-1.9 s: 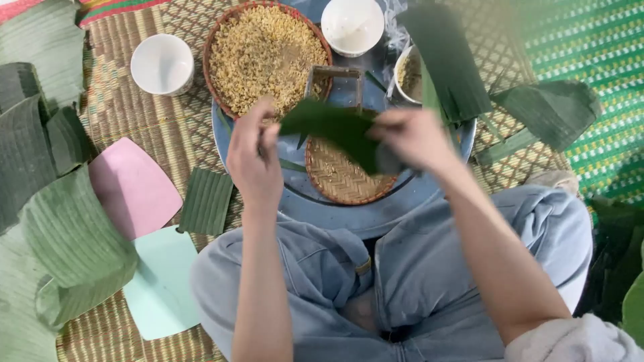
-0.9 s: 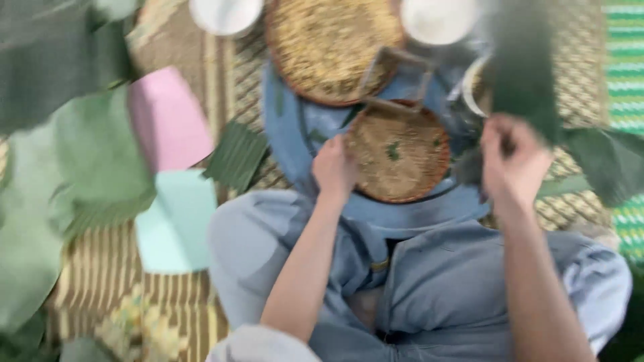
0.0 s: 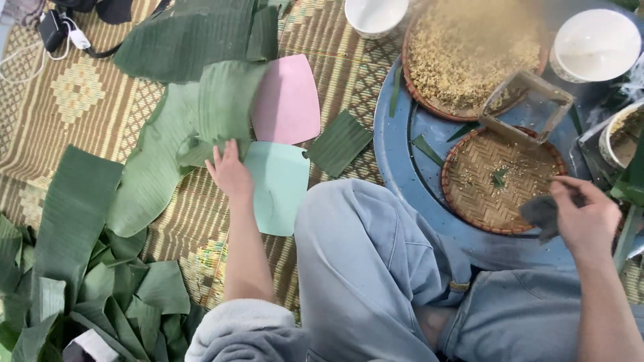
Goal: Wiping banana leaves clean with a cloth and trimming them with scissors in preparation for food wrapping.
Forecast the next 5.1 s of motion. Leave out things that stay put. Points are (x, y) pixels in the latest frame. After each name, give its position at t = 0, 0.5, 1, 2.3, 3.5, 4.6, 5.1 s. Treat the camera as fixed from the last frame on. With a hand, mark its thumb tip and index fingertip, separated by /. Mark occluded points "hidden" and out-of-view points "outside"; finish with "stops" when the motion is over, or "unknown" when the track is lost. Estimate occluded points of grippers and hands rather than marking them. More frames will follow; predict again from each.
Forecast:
grey cloth: (541, 214) (576, 215) stops
narrow dark banana leaf piece: outside outside outside outside (503, 197) (514, 189) (520, 186)
wide green banana leaf piece: (229, 106) (297, 64) (523, 139) (523, 170) (550, 186) (571, 193) (579, 194)
left hand: (233, 160)/(233, 140) (361, 166)/(354, 100) (478, 161)/(425, 123) (487, 185)/(497, 182) (489, 174)/(492, 177) (507, 189)/(499, 197) (508, 188)/(503, 198)
right hand: (558, 188)/(560, 183) (476, 154)/(455, 143) (570, 174)/(583, 130) (638, 204)/outside (531, 228)/(546, 200) (556, 207)/(565, 193) (557, 204)/(566, 192)

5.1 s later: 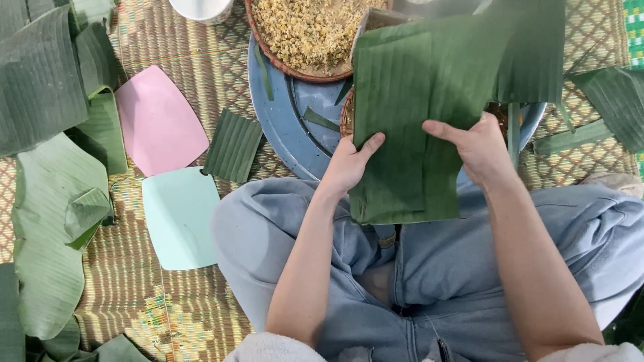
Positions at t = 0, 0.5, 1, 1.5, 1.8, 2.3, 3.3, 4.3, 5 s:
orange-handled scissors: (500, 114) (500, 114) (488, 119) (494, 131) (517, 153) (401, 182) (400, 183) (401, 176) (410, 174)
narrow dark banana leaf piece: (392, 123) (392, 109) (363, 82) (344, 72) (275, 62) (304, 70) (309, 74) (347, 81) (365, 72)
wide green banana leaf piece: (443, 111) (447, 96) (413, 86) (365, 72) (300, 62) (328, 71) (331, 74) (374, 75) (395, 67)
left hand: (381, 130)/(386, 139) (393, 142)/(389, 140) (363, 128)/(359, 130) (329, 114)/(325, 111) (299, 118)/(298, 116) (307, 115)/(308, 121) (310, 109)/(309, 111) (337, 107)/(338, 106) (355, 103)/(355, 100)
right hand: (427, 129)/(434, 112) (422, 124)/(438, 103) (508, 127)/(513, 128) (504, 143)/(527, 162) (509, 169)/(513, 170) (393, 208)/(409, 220) (391, 208)/(412, 219) (389, 188)/(400, 216) (392, 181)/(407, 214)

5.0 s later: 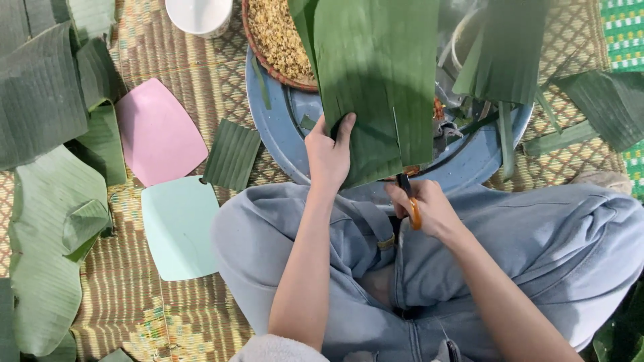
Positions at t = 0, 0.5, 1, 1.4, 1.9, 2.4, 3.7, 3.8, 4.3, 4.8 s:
orange-handled scissors: (402, 181) (400, 157) (404, 143) (402, 140) (409, 135) (412, 122) (416, 93) (417, 92) (424, 80) (428, 74)
narrow dark banana leaf piece: (356, 85) (353, 63) (363, 71) (359, 70) (370, 82) (373, 85) (375, 91) (376, 91) (382, 95) (382, 99)
wide green banana leaf piece: (384, 80) (380, 61) (383, 65) (381, 65) (387, 71) (391, 75) (378, 93) (379, 93) (384, 95) (384, 100)
left hand: (347, 115)/(348, 112) (346, 88)/(343, 89) (357, 97)/(353, 94) (355, 99)/(351, 97) (365, 109)/(361, 108) (373, 120)/(369, 120) (376, 132)/(373, 137) (376, 131)/(374, 136) (377, 138)/(375, 138) (368, 145)/(366, 146)
right hand: (385, 188)/(401, 220) (383, 163)/(400, 198) (384, 154)/(401, 178) (394, 156)/(400, 177) (400, 151)/(409, 168) (402, 135)/(409, 156) (402, 101)/(410, 125) (402, 101)/(408, 124) (407, 85)/(413, 109) (414, 90)/(418, 115)

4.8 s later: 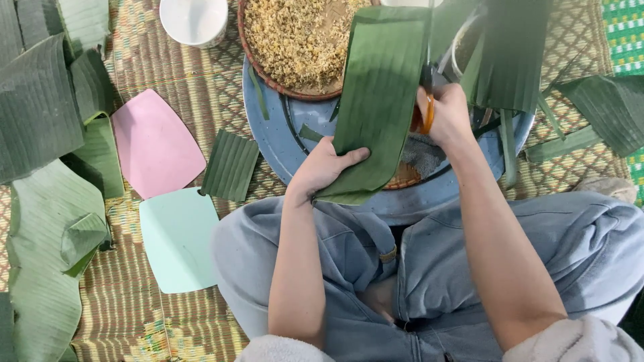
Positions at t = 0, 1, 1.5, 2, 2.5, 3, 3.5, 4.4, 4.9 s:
orange-handled scissors: (427, 78) (423, 74) (310, 48) (396, 104) (467, 150) (473, 141) (496, 141) stops
narrow dark banana leaf piece: (380, 104) (164, 82) (32, 95) (9, 107) (329, 99) (382, 110) (388, 98) (399, 95) (404, 91)
wide green banana leaf piece: (382, 105) (173, 85) (54, 100) (32, 112) (335, 105) (386, 113) (391, 101) (376, 98) (369, 96)
curved banana leaf strip: (451, 25) (410, 51) (260, 39) (205, 113) (162, 172) stops
left hand: (367, 151)/(365, 151) (236, 117)/(229, 119) (164, 121)/(152, 120) (142, 150)/(136, 146) (351, 139)/(350, 138) (394, 141)/(384, 137) (394, 136)/(387, 129) (355, 101)/(356, 86) (359, 112)/(355, 85)
right hand: (413, 94)/(417, 119) (405, 78)/(417, 95) (277, 57)/(282, 57) (249, 118)/(249, 124) (455, 161)/(477, 180) (482, 158)/(498, 154) (416, 138)/(416, 128) (416, 100)/(426, 108) (424, 97)/(425, 91)

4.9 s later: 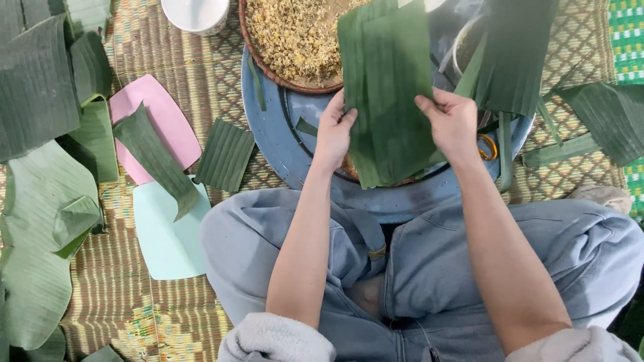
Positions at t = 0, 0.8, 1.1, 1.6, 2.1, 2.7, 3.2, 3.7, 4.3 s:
narrow dark banana leaf piece: (399, 93) (395, 97) (389, 103) (384, 98) (371, 90) (372, 124) (383, 125) (390, 124) (390, 128)
wide green banana leaf piece: (364, 96) (366, 97) (388, 107) (380, 104) (366, 96) (372, 129) (384, 131) (397, 140) (387, 132)
left hand: (353, 111)/(351, 84) (354, 109)/(358, 96) (367, 111)/(360, 95) (353, 110)/(354, 89) (343, 103)/(338, 83) (328, 96)/(328, 87) (350, 95)/(352, 88) (353, 97)/(360, 94) (354, 97)/(360, 98)
right hand: (418, 99)/(419, 94) (413, 103)/(415, 97) (402, 108)/(407, 104) (398, 117)/(404, 107) (396, 137)/(399, 133) (411, 161)/(409, 148) (404, 126)/(413, 122) (408, 113)/(416, 120) (411, 118)/(421, 120)

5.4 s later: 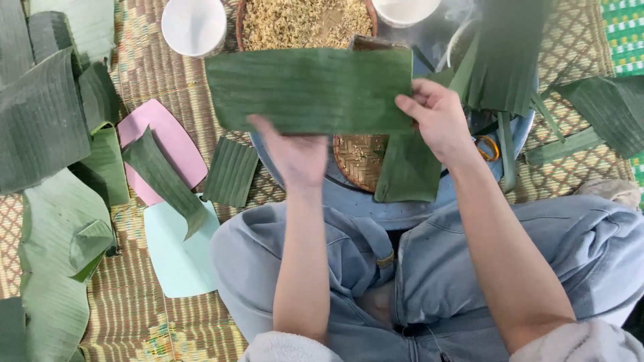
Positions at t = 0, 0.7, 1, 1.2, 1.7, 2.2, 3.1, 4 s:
orange-handled scissors: (483, 145) (475, 139) (531, 138) (450, 131) (383, 144) (382, 145) (391, 141) (400, 134)
wide green banana leaf piece: (310, 90) (286, 112) (262, 106) (251, 106) (265, 105) (268, 95) (285, 94) (295, 94)
left hand: (242, 111)/(273, 87) (380, 97)/(355, 111) (348, 107)/(333, 100) (333, 103)/(316, 101) (343, 103)/(322, 104) (346, 98)/(324, 92) (364, 105)/(345, 98) (375, 112)/(356, 103)
right hand: (399, 97)/(398, 89) (488, 149)/(494, 152) (530, 158)/(565, 165) (436, 136)/(429, 136) (371, 160)/(377, 171) (370, 160)/(384, 178) (376, 148)/(395, 178) (384, 138)/(401, 172)

